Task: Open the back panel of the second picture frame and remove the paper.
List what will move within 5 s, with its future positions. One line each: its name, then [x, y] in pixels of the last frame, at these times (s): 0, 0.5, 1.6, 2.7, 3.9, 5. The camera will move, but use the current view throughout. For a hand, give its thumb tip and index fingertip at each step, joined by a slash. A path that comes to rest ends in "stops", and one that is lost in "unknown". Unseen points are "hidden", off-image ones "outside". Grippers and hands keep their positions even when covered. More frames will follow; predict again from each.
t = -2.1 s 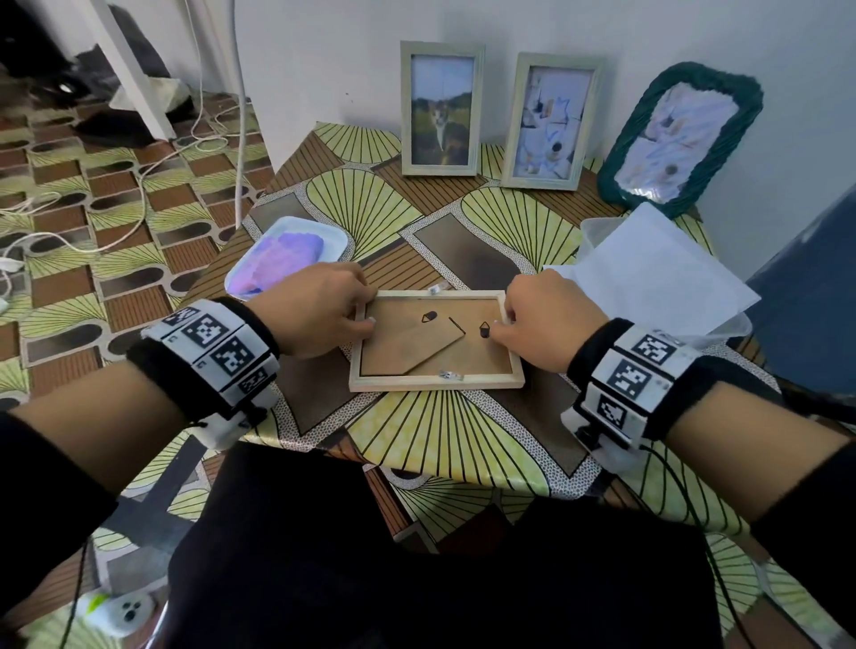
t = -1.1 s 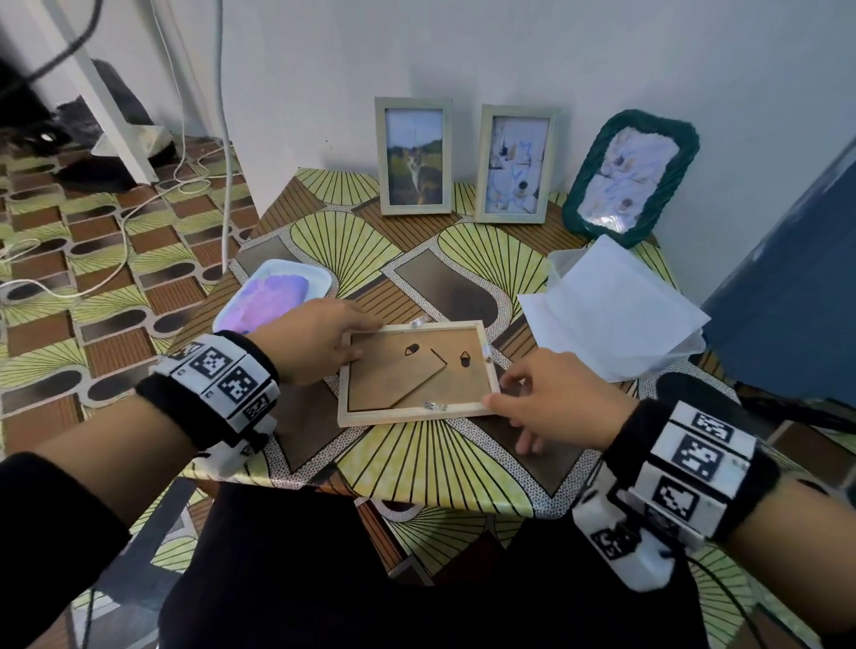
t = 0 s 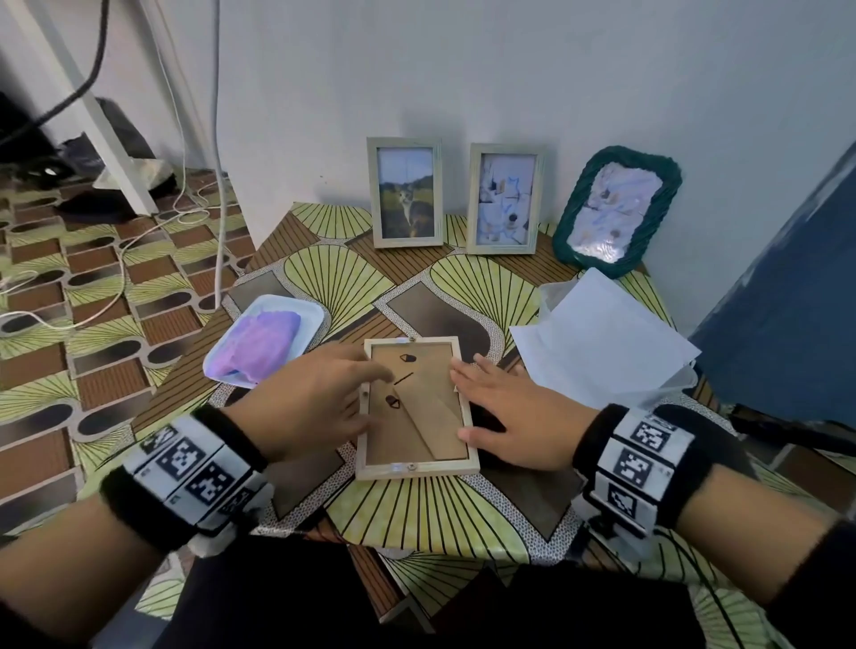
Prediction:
light wooden picture frame: [416, 407] [417, 407] [437, 402] [445, 407] stops
brown back panel with stand: [416, 405] [418, 405] [364, 378] [345, 414] [372, 423] [372, 423]
left hand: [378, 419]/[396, 380] [399, 413]/[435, 383] [353, 371]/[382, 337] [366, 375]/[382, 367] [433, 386]/[407, 352] [430, 388]/[410, 349]
right hand: [460, 429]/[450, 366] [469, 451]/[451, 365] [485, 450]/[475, 362] [488, 452]/[474, 361] [449, 385]/[478, 351] [450, 392]/[475, 345]

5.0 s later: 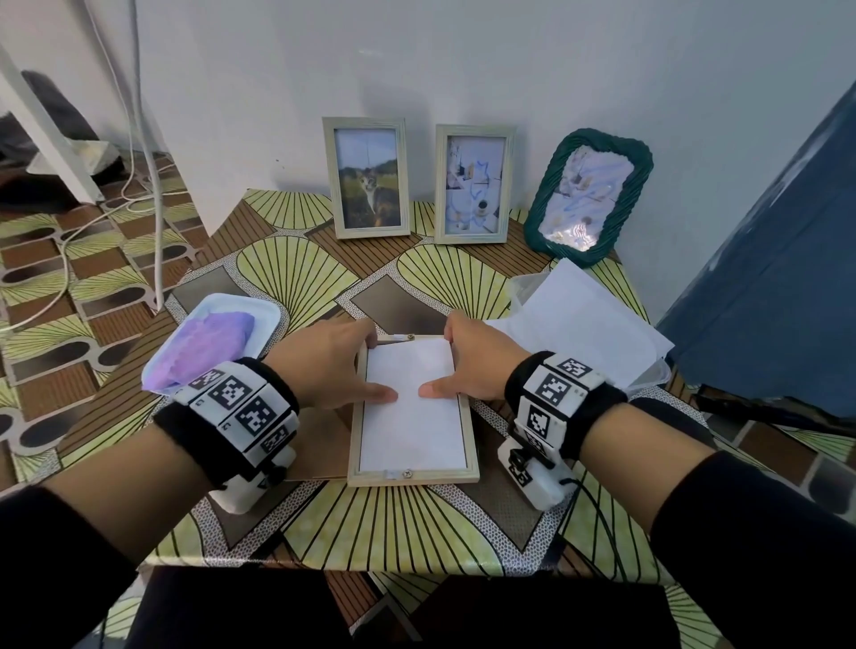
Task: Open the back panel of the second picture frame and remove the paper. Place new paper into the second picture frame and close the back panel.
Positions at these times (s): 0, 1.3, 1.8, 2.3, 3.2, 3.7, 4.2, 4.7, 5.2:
white paper insert: [412, 405] [413, 387] [448, 340] [530, 343] [548, 371] [550, 381] stops
left hand: [397, 391]/[375, 350] [389, 371]/[382, 328] [425, 304]/[427, 259] [486, 309]/[480, 271] [515, 353]/[497, 323] [496, 332]/[492, 306] [502, 299]/[501, 294] [533, 324]/[511, 272] [531, 328]/[511, 277]
right hand: [419, 394]/[445, 342] [559, 375]/[570, 337] [584, 370]/[572, 352] [622, 348]/[610, 334] [587, 371]/[572, 354] [582, 374]/[571, 362] [564, 393]/[556, 368] [657, 312]/[649, 321] [634, 325]/[647, 333]

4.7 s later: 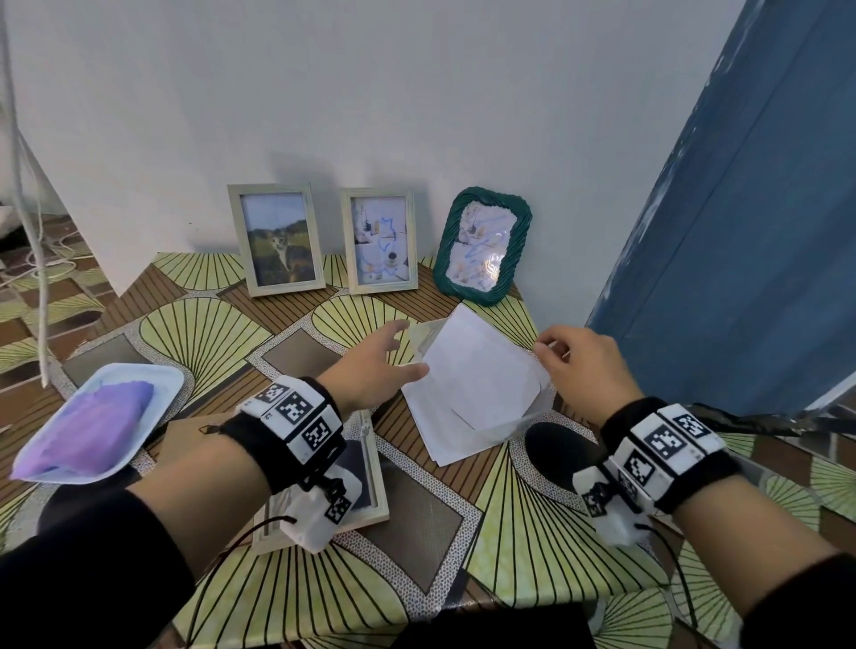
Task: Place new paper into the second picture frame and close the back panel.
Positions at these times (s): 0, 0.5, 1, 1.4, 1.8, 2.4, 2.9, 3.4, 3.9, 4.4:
cat photo with white back: [483, 367] [481, 365] [489, 359] [492, 358] [484, 367] [481, 365] [471, 261] [352, 427] [314, 458] [317, 458]
left hand: [429, 365]/[410, 319] [428, 369]/[411, 323] [428, 368]/[414, 323] [430, 367]/[414, 323] [431, 366]/[412, 323] [430, 366]/[413, 322] [381, 338]/[376, 296] [269, 510]/[264, 419] [262, 525]/[257, 429] [260, 523]/[254, 426]
right hand: [536, 344]/[533, 353] [518, 357]/[529, 363] [530, 330]/[541, 346] [539, 332]/[537, 341] [530, 342]/[521, 350] [507, 348]/[523, 356] [514, 235]/[520, 253] [381, 435]/[382, 385] [326, 471]/[341, 425] [335, 473]/[331, 414]

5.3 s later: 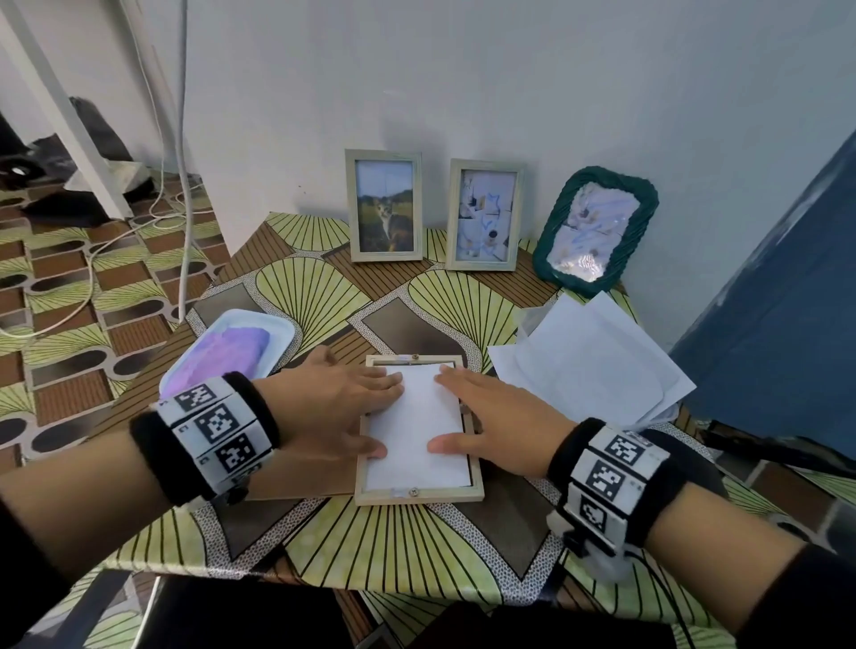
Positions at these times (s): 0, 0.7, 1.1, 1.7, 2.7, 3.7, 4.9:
brown back panel with stand: [305, 448] [305, 448] [305, 448] [305, 448] [289, 455] [294, 436] [424, 432]
left hand: [389, 445]/[408, 378] [432, 457]/[461, 400] [431, 461]/[460, 404] [432, 460]/[460, 404] [306, 501]/[330, 430] [291, 439]/[320, 388] [434, 452]/[455, 394]
right hand: [430, 439]/[435, 369] [461, 409]/[453, 397] [460, 409]/[462, 405] [463, 407]/[475, 409] [453, 461]/[443, 406] [456, 461]/[443, 402] [472, 443]/[457, 399]

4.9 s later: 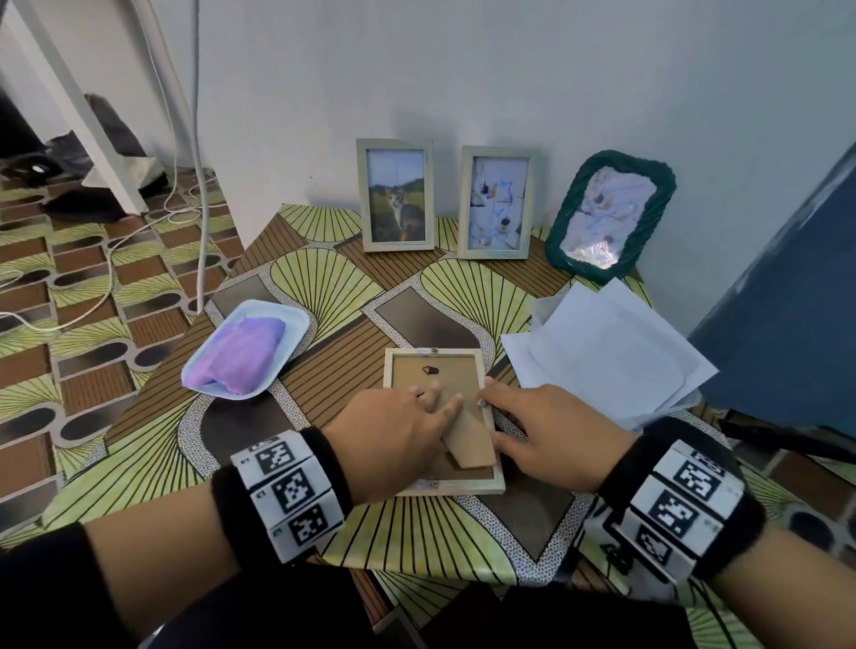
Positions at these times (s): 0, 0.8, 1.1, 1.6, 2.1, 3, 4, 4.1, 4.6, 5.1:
light wooden picture frame: [439, 420] [439, 421] [438, 420] [436, 424] [433, 425] [420, 432] [433, 414] stops
brown back panel with stand: [439, 419] [439, 419] [439, 419] [436, 422] [433, 423] [419, 433] [433, 414] stops
left hand: [448, 438]/[469, 382] [383, 469]/[386, 382] [388, 459]/[386, 380] [400, 459]/[413, 389] [397, 462]/[412, 401] [333, 489]/[350, 413] [377, 453]/[366, 383] [377, 451]/[367, 381] [377, 450]/[369, 380] [378, 451]/[386, 391]
right hand: [486, 430]/[471, 387] [471, 427]/[487, 407] [468, 426]/[480, 400] [463, 423]/[475, 406] [462, 426]/[454, 412] [472, 426]/[477, 389] [480, 411]/[497, 411] [480, 411]/[495, 407] [481, 411]/[513, 411] [484, 409]/[503, 402]

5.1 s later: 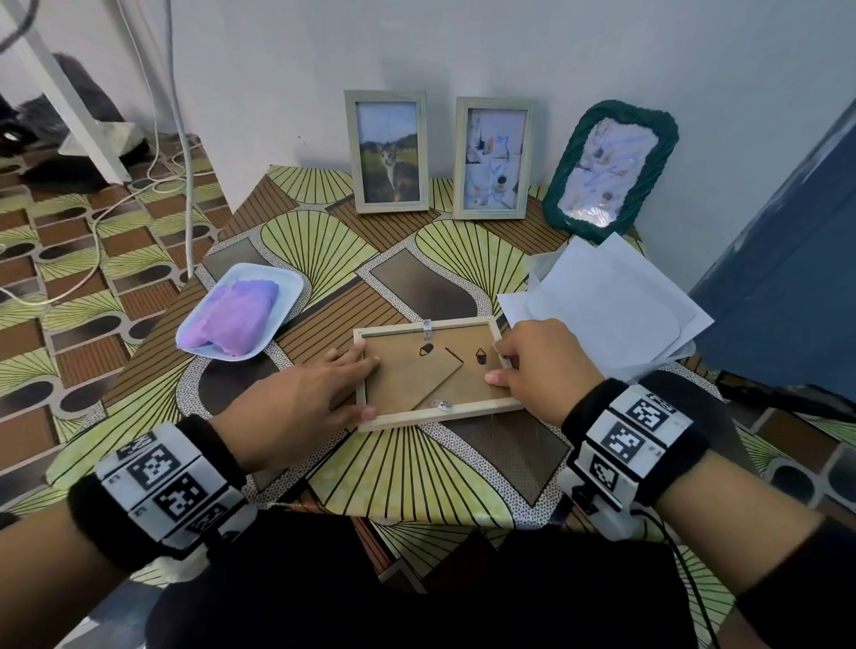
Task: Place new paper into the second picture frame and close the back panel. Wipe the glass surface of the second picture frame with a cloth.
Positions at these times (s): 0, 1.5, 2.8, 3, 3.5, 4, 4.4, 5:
light wooden picture frame: [435, 372] [429, 384] [414, 389] [414, 378] [412, 345] [389, 364] [398, 386] [398, 381]
brown back panel with stand: [435, 371] [430, 383] [414, 386] [414, 372] hidden hidden hidden hidden
cat photo with white back: hidden hidden hidden hidden hidden [391, 362] [398, 383] [398, 379]
left hand: [377, 407]/[383, 349] [373, 415]/[394, 376] [388, 444]/[400, 359] [386, 428]/[408, 365] [387, 368]/[423, 346] [350, 353]/[378, 345] [350, 398]/[358, 367] [367, 426]/[363, 344]
right hand: [481, 366]/[500, 359] [503, 359]/[488, 332] [479, 412]/[478, 381] [477, 379]/[480, 359] [476, 310]/[479, 303] [438, 356]/[437, 355] [430, 420]/[433, 343] [435, 452]/[446, 335]

